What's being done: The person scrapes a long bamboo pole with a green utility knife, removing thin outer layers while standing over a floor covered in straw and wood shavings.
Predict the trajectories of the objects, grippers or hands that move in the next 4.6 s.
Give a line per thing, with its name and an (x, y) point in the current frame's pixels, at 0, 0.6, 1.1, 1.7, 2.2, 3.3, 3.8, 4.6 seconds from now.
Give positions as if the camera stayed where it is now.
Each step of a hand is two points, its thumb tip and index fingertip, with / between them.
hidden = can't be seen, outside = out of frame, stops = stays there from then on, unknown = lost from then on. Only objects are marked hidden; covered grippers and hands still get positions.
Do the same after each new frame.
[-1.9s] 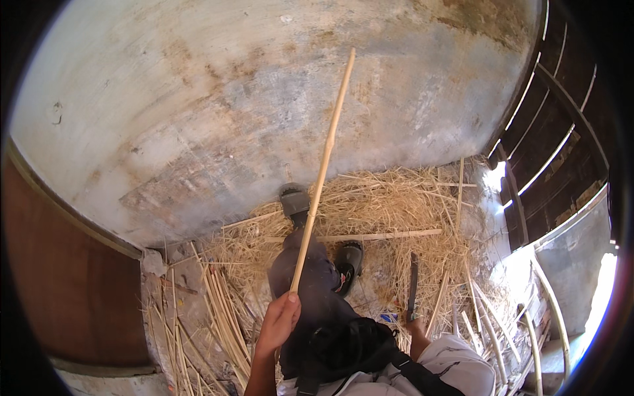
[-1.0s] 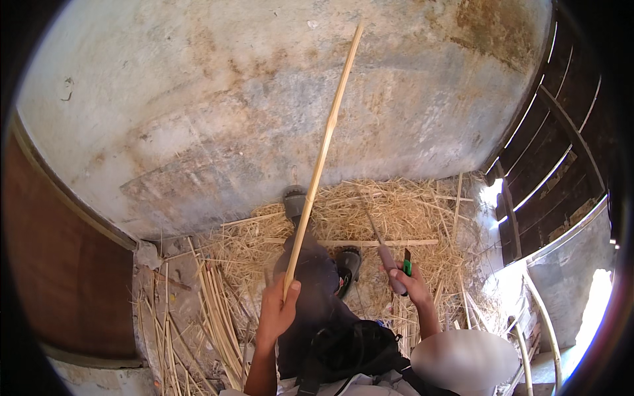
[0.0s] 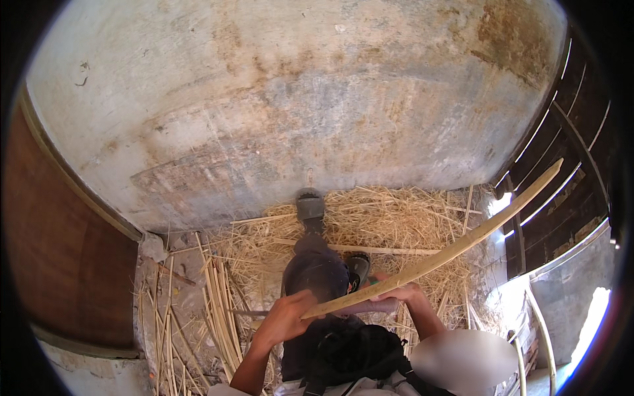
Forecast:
long bamboo strip: (448, 253) (432, 236) (444, 241) (428, 245) (420, 246) (422, 186) (412, 197) (375, 157)
green utility knife: (374, 283) (436, 247) (476, 241) (464, 238) (455, 237) (418, 231) (419, 220) (359, 270)
machete with wooden handle: (317, 310) (314, 311) (216, 338) (244, 357) stops
left hand: (321, 317)/(317, 308) (314, 318)/(309, 308) (224, 335)/(218, 327) (238, 387)/(230, 393) (235, 385)/(228, 391) (340, 292)/(345, 269) (334, 292)/(334, 269) (331, 286)/(335, 267)
right hand: (369, 297)/(357, 284) (445, 231)/(427, 233) (498, 224)/(487, 221) (481, 219)/(470, 219) (472, 217)/(460, 219) (405, 216)/(391, 208) (403, 209)/(393, 197) (348, 281)/(351, 260)

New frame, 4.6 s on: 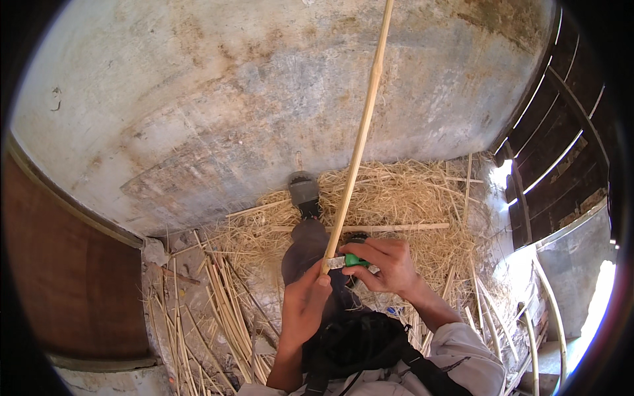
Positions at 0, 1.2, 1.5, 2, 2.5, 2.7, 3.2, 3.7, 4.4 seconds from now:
long bamboo strip: (364, 134) (333, 154) (346, 190) (357, 166) (348, 140) (343, 147) (342, 144) (340, 146) (340, 152)
green utility knife: (356, 260) (351, 201) (400, 134) (367, 203) (355, 231) (337, 257) (337, 254) (339, 247) (344, 236)
left hand: (326, 279)/(330, 258) (309, 298)/(311, 283) (309, 317)/(314, 304) (305, 295)/(320, 292) (309, 277)/(315, 267) (316, 278)/(314, 262) (317, 275)/(315, 262) (312, 280)/(310, 266) (309, 292)/(307, 279)
right hand: (344, 272)/(346, 250) (340, 204)/(346, 189) (390, 135)/(384, 138) (343, 207)/(336, 201) (346, 240)/(347, 224) (331, 269)/(334, 250) (330, 266)/(334, 246) (331, 257)/(336, 240) (334, 245)/(341, 227)

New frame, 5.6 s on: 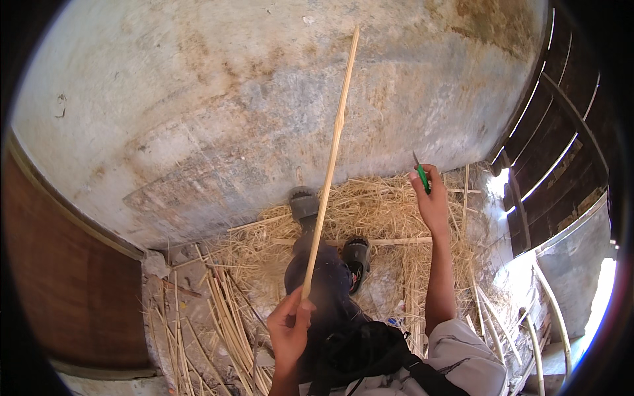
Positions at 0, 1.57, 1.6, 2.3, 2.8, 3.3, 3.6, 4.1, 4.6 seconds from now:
long bamboo strip: (332, 163) (350, 173) (350, 173) (326, 190) (327, 202) (347, 185) (355, 193) (353, 196) (342, 203)
green utility knife: (422, 175) (365, 218) (365, 218) (348, 203) (355, 178) (370, 198) (374, 213) (374, 218) (368, 218)
left hand: (306, 302)/(304, 286) (324, 299)/(315, 291) (323, 299)/(314, 292) (310, 309)/(301, 304) (309, 321)/(302, 316) (310, 328)/(297, 311) (323, 289)/(312, 259) (330, 269)/(334, 259) (327, 280)/(331, 274)
right hand: (412, 173)/(415, 169) (353, 226)/(359, 211) (352, 226)/(358, 211) (341, 206)/(347, 194) (346, 179)/(351, 174) (360, 202)/(361, 199) (364, 220)/(363, 213) (360, 226)/(367, 210) (374, 203)/(381, 193)

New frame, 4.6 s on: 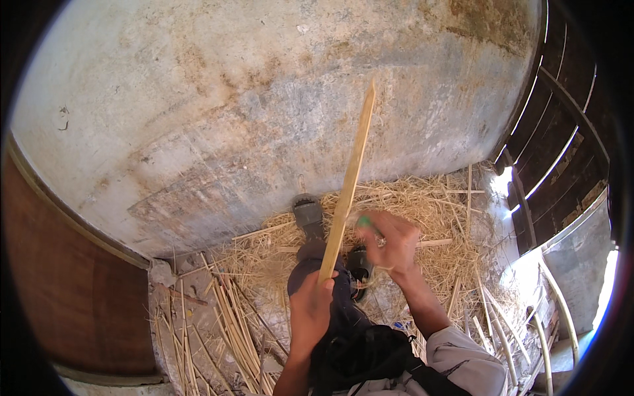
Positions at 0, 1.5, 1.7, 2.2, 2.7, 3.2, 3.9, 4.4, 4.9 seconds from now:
long bamboo strip: (342, 210) (351, 217) (349, 217) (349, 216) (348, 233) (347, 222) (334, 226) (327, 228) (324, 237)
green utility knife: (368, 224) (377, 239) (372, 246) (360, 261) (425, 194) (360, 267) (352, 262) (347, 260) (352, 244)
left hand: (329, 286)/(333, 281) (337, 275)/(333, 260) (335, 274)/(333, 259) (335, 276)/(334, 263) (330, 293)/(325, 278) (330, 294)/(325, 276) (325, 292)/(321, 278) (320, 292)/(316, 277) (316, 296)/(313, 287)
right hand: (373, 209)/(381, 199) (347, 247)/(343, 237) (352, 256)/(353, 236) (347, 270)/(351, 249) (402, 202)/(407, 193) (348, 280)/(348, 257) (343, 274)/(345, 251) (339, 271)/(341, 249) (339, 254)/(345, 233)

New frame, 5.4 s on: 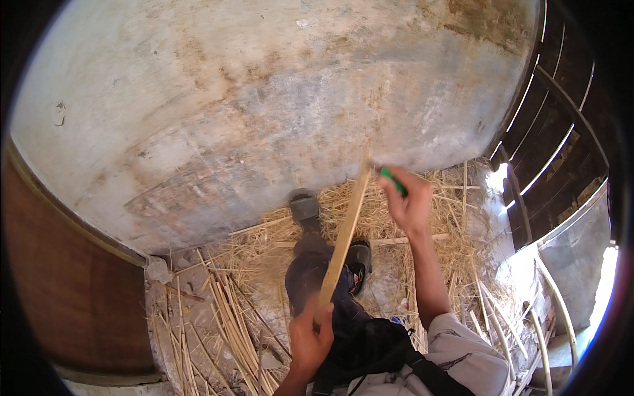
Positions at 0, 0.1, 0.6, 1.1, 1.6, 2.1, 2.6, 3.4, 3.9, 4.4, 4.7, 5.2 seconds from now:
long bamboo strip: (340, 252) (351, 263) (336, 233) (339, 221) (338, 224) (338, 232) (338, 253) (352, 244) (343, 226) stops
green utility knife: (390, 178) (408, 153) (389, 214) (353, 262) (353, 257) (360, 240) (406, 177) (390, 210) (355, 261) stops
left hand: (329, 306)/(324, 295) (332, 314)/(327, 303) (322, 295)/(333, 281) (323, 291)/(321, 273) (324, 291)/(324, 276) (325, 299)/(321, 285) (326, 306)/(320, 292) (329, 299)/(335, 295) (327, 290)/(321, 270) stops
right hand: (378, 178)/(382, 170) (398, 152)/(398, 152) (382, 217)/(378, 209) (346, 276)/(348, 253) (344, 269)/(350, 247) (355, 242)/(359, 223) (402, 178)/(394, 174) (369, 215)/(362, 209) (347, 273)/(352, 253) (346, 274)/(351, 255) (346, 275)/(353, 255) (344, 269)/(353, 251)

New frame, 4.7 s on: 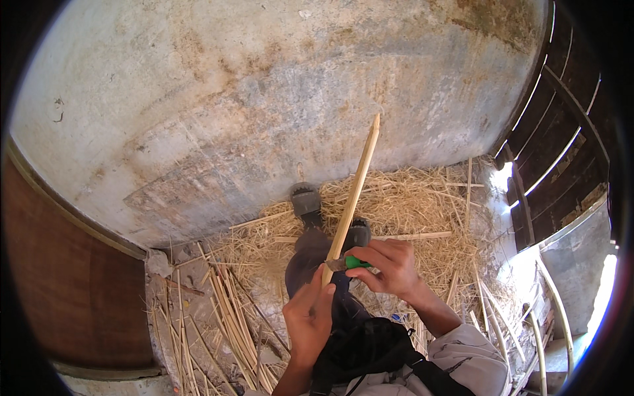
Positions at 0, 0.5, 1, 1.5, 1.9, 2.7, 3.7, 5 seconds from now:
long bamboo strip: (346, 220) (343, 221) (340, 225) (341, 232) (325, 264) (332, 217) (338, 269) (326, 240)
green utility knife: (356, 262) (354, 259) (352, 255) (363, 238) (415, 175) (346, 264) (432, 156) (357, 232)
left hand: (330, 287)/(320, 266) (327, 287)/(319, 268) (325, 289)/(315, 269) (323, 294)/(315, 276) (316, 312)/(318, 301) (322, 286)/(311, 264) (323, 318)/(316, 302) (320, 301)/(308, 283)
right hand: (345, 275)/(353, 254) (344, 269)/(353, 251) (343, 265)/(353, 248) (353, 242)/(363, 227) (417, 171)/(408, 178) (337, 275)/(343, 257) (423, 152)/(422, 156) (346, 240)/(353, 225)

